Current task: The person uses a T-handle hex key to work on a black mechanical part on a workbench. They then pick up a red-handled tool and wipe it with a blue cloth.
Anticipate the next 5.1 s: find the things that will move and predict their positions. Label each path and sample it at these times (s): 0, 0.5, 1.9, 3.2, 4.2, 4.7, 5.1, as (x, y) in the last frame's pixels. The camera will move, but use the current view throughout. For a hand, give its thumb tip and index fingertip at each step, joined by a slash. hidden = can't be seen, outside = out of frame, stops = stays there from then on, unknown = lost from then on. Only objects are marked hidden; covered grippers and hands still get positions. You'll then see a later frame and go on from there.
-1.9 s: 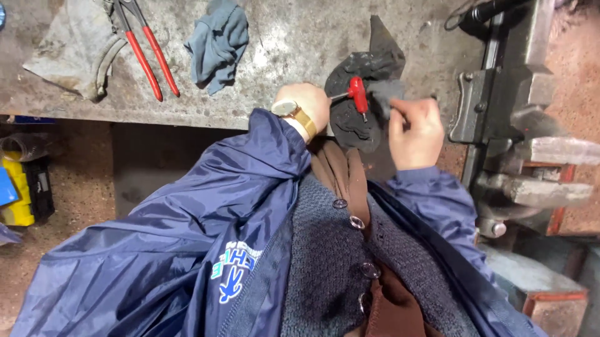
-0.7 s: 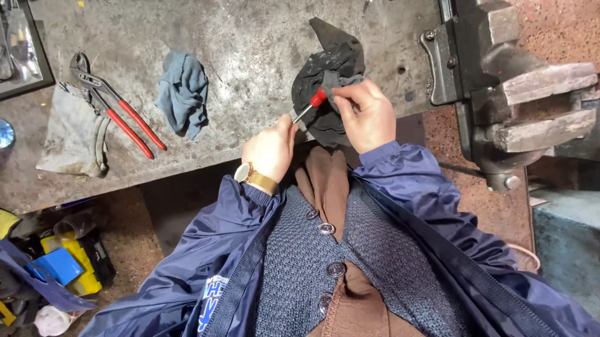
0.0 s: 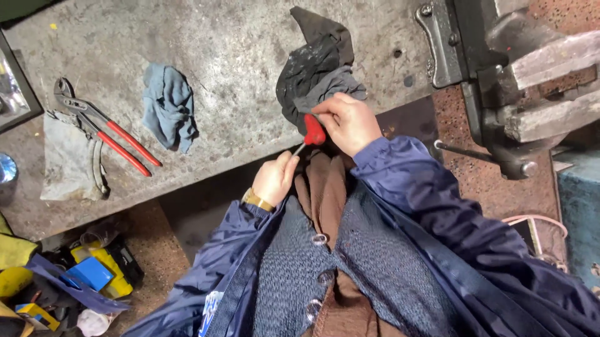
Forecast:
red T-handle hex key: (310, 137) (299, 141) (306, 145) (307, 137) (303, 135) stops
small grey cloth: (332, 91) (330, 95) (328, 98) (337, 97) (307, 107) (300, 119) (308, 113)
right hand: (322, 115)/(315, 110) (328, 126)/(319, 120) (328, 123)/(318, 117) (341, 102)/(355, 87) (318, 110)/(312, 105) (314, 124)/(307, 117) (321, 118)/(315, 111)

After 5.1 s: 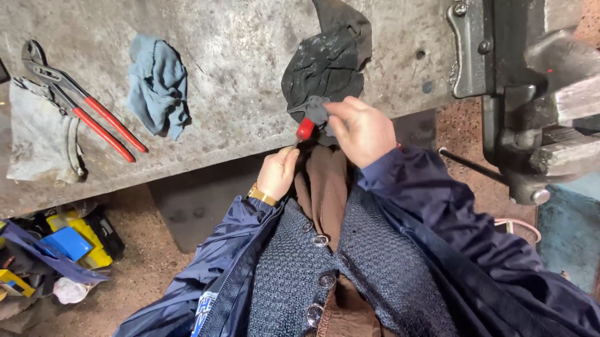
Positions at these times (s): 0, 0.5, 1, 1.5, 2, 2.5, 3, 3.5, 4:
red T-handle hex key: (303, 134) (303, 134) (302, 131) (293, 138) (289, 143) (290, 143) (290, 137) (290, 137) (301, 134)
small grey cloth: (317, 110) (314, 110) (314, 111) (301, 122) (296, 126) (298, 125) (299, 123) (299, 123) (316, 110)
right hand: (330, 118)/(325, 109) (330, 115)/(323, 106) (328, 113)/(321, 103) (318, 124)/(311, 114) (313, 128)/(305, 119) (317, 130)/(308, 119) (315, 133)/(304, 121) (316, 132)/(304, 121) (336, 114)/(329, 102)

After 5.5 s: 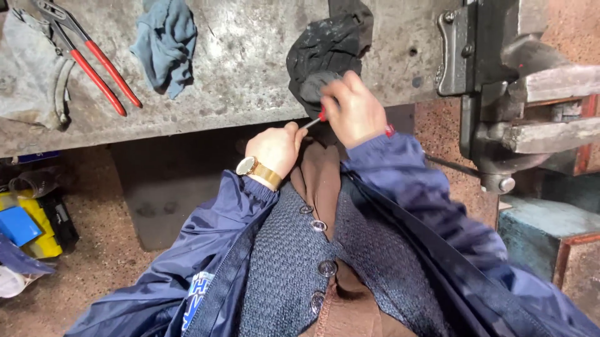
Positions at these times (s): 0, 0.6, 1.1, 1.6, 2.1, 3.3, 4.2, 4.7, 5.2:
small grey cloth: (317, 89) (332, 98) (321, 89) (314, 74) (310, 73) (320, 87) (314, 77) (307, 77) (317, 81)
right hand: (324, 99)/(326, 94) (338, 112)/(341, 107) (327, 97)/(332, 94) (318, 79)/(321, 81) (318, 80)/(323, 77) (327, 95)/(331, 92) (324, 84)/(327, 82) (318, 88)/(321, 83) (327, 95)/(329, 91)

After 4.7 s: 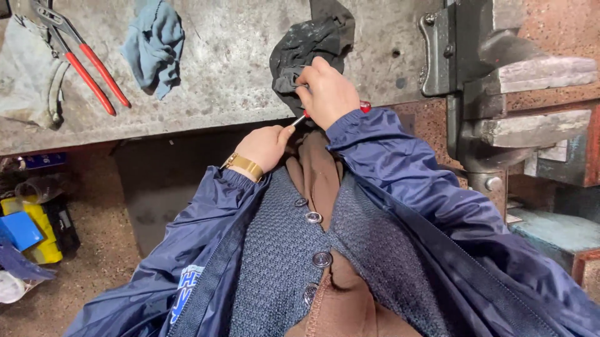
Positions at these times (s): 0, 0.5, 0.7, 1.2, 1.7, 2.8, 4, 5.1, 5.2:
small grey cloth: (289, 79) (298, 82) (311, 96) (300, 86) (297, 72) (314, 95) (289, 71) (317, 59) (352, 68)
right hand: (300, 89)/(302, 85) (308, 95)/(310, 92) (319, 108)/(323, 106) (312, 91)/(314, 92) (304, 80)/(310, 78) (323, 108)/(325, 108) (302, 83)/(306, 78) (327, 73)/(334, 64) (361, 75)/(369, 66)

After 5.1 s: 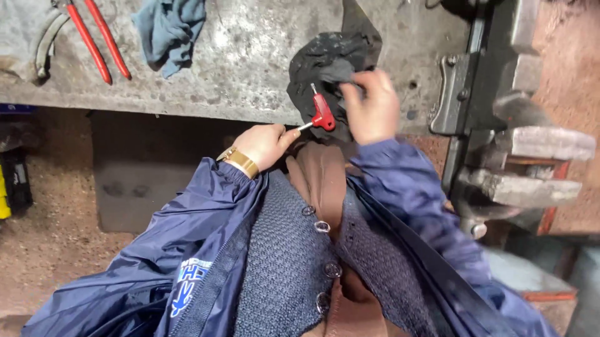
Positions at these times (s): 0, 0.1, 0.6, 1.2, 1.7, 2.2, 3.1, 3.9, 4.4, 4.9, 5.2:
small grey cloth: (337, 73) (368, 88) (327, 107) (330, 108) (333, 108) (328, 112) (331, 114) (320, 94) (328, 107) (341, 118) (324, 74)
left hand: (297, 133)/(281, 145) (295, 134)/(280, 146) (295, 132)/(283, 145) (295, 133)/(288, 143) (298, 135)/(302, 139) (302, 137)/(309, 137) (307, 135)/(316, 135) (306, 135)/(314, 136) (309, 136)/(315, 138) (309, 136)/(315, 139) (309, 133)/(301, 151)
right hand: (344, 89)/(353, 82) (375, 97)/(385, 91) (334, 119)/(333, 113) (336, 124)/(338, 118) (334, 125)/(342, 118) (330, 128)/(337, 120) (335, 130)/(345, 126) (320, 107)/(335, 105) (328, 122)/(343, 119) (342, 133)/(355, 128) (329, 86)/(342, 95)

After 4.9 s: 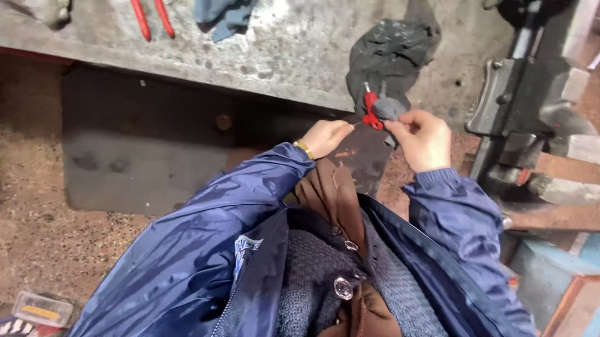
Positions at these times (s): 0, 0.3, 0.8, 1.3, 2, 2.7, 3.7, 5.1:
red T-handle hex key: (368, 116) (370, 111) (345, 84) (340, 88) (331, 77) (332, 76) (369, 69) (399, 66)
small grey cloth: (389, 110) (381, 64) (387, 69) (343, 61) (332, 50) (348, 53) (396, 39) (445, 94)
left hand: (350, 126)/(352, 129) (353, 123)/(340, 139) (342, 100)/(343, 137) (339, 97)/(337, 134) (327, 95)/(324, 121) (327, 92)/(323, 112) (350, 119)/(348, 122) (387, 100)/(382, 113)
right hand: (389, 126)/(401, 122) (384, 77)/(396, 87) (392, 81)/(400, 77) (346, 77)/(347, 68) (339, 68)/(338, 58) (356, 75)/(357, 67) (398, 50)/(399, 45) (441, 88)/(454, 81)

